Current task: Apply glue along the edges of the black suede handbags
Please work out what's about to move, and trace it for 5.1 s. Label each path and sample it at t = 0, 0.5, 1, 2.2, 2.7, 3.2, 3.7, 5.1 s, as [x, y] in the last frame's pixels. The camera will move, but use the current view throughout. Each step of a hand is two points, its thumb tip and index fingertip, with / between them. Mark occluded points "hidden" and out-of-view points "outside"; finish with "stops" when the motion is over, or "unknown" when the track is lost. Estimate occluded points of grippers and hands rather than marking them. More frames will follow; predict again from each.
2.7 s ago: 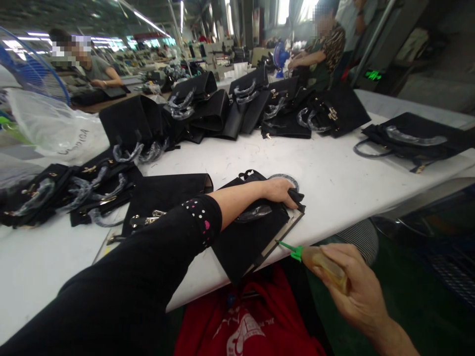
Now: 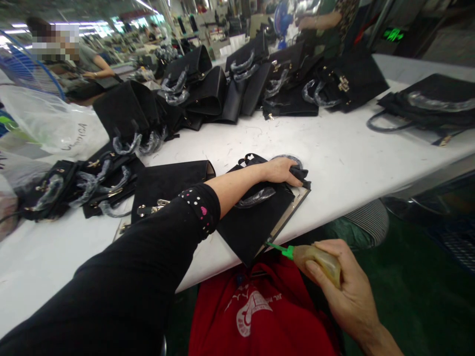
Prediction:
black suede handbag: [257, 208] [257, 207] [257, 208] [244, 180] [244, 208] [233, 241] [234, 251] [234, 253]
glue bottle with green nozzle: [315, 263] [315, 267] [311, 279] [330, 245] [341, 242] [333, 275] [332, 268] [339, 262]
left hand: [302, 187]/[295, 180] [301, 186]/[294, 176] [301, 186]/[294, 176] [285, 138]/[277, 121] [279, 195]/[268, 189] [254, 229]/[242, 227] [241, 252]/[235, 252] [233, 265]/[230, 264]
right hand: [312, 262]/[314, 251] [311, 265]/[312, 255] [307, 272]/[306, 263] [323, 245]/[328, 231] [335, 239]/[337, 227] [327, 274]/[326, 258] [329, 266]/[333, 252] [333, 258]/[335, 249]

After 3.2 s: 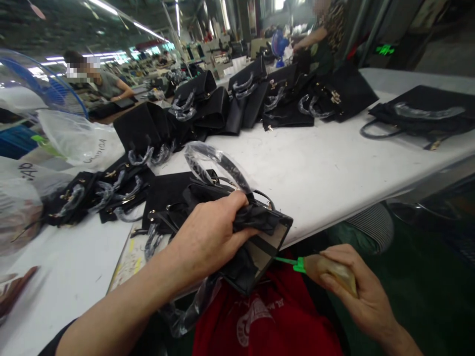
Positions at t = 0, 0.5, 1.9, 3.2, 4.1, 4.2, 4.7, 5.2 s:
black suede handbag: [234, 235] [235, 245] [235, 248] stops
glue bottle with green nozzle: [329, 272] [328, 265] [335, 260] [335, 267] [334, 283] [331, 283] [333, 286] [336, 290]
left hand: [253, 225]/[241, 223] [241, 246]/[236, 246] [234, 258]/[232, 257] [235, 258]/[232, 258] [236, 256]/[233, 255] stops
right hand: [324, 271]/[322, 256] [325, 264]/[329, 250] [329, 256]/[331, 247] [329, 263]/[331, 252] [329, 279]/[330, 268] [328, 280]/[328, 268] [331, 286]/[331, 274] [332, 287]/[331, 275]

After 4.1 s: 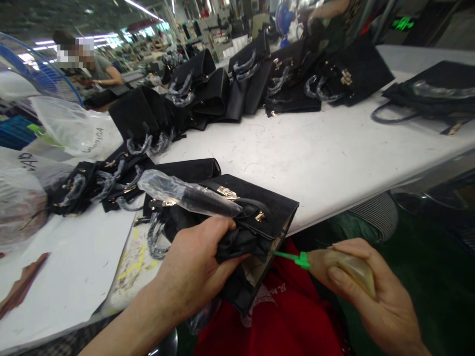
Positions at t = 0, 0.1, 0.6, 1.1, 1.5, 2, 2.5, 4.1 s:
black suede handbag: [237, 237] [238, 238] [236, 237] [236, 236] [235, 237] [234, 237] [234, 236] [250, 138]
glue bottle with green nozzle: [338, 271] [335, 272] [338, 274] [340, 278] [344, 294] [345, 291] [348, 334] [457, 201]
left hand: [239, 244]/[235, 243] [239, 245]/[235, 243] [241, 244]/[234, 243] [242, 245]/[235, 243] [242, 245]/[236, 241] [242, 245]/[234, 245] [241, 244]/[236, 242] [272, 187]/[268, 193]
right hand: [334, 268]/[334, 256] [333, 269]/[332, 257] [336, 274]/[336, 262] [336, 275]/[336, 263] [341, 297]/[342, 278] [338, 291]/[336, 272] [343, 324]/[336, 291] [466, 187]/[436, 177]

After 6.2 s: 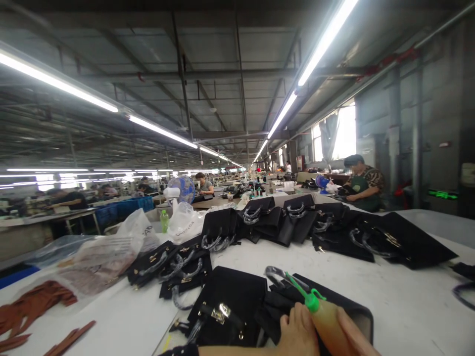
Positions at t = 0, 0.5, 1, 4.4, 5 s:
black suede handbag: [315, 311] [310, 309] [330, 330] outside outside
left hand: [322, 351]/[309, 307] [332, 345]/[323, 313] [343, 314]/[338, 308] [371, 355]/[367, 352] [372, 355]/[357, 341]

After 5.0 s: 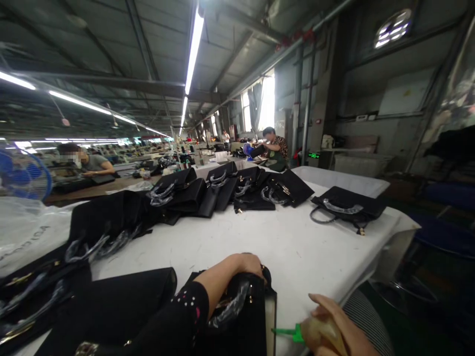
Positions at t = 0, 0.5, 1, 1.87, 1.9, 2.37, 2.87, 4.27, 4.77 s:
black suede handbag: [237, 318] [229, 349] [229, 352] [230, 350] [231, 350] [226, 348] hidden [228, 318] [226, 320]
glue bottle with green nozzle: [325, 330] [326, 341] [332, 353] outside outside outside outside [328, 353] outside

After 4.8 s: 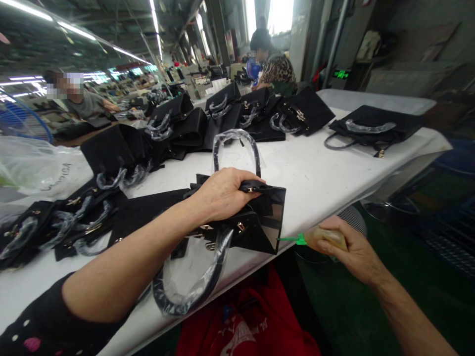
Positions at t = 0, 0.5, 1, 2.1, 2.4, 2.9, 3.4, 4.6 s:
black suede handbag: [237, 215] [229, 226] [225, 243] [224, 257] [224, 258] [224, 260] [225, 260] [222, 257]
glue bottle with green nozzle: [325, 239] [323, 242] [322, 241] [321, 258] [321, 262] [320, 271] [325, 272] [323, 278]
left hand: [259, 194]/[265, 189] [248, 213]/[260, 206] [236, 230]/[257, 222] [225, 256]/[248, 244] [224, 264]/[247, 249] [224, 265]/[246, 252] [224, 265]/[245, 253] [220, 255]/[239, 246]
right hand: [318, 237]/[318, 229] [318, 245]/[320, 234] [318, 247]/[318, 234] [316, 260]/[317, 249] [315, 267]/[316, 253] [316, 268]/[316, 255] [317, 266]/[318, 254] [319, 276]/[318, 261]

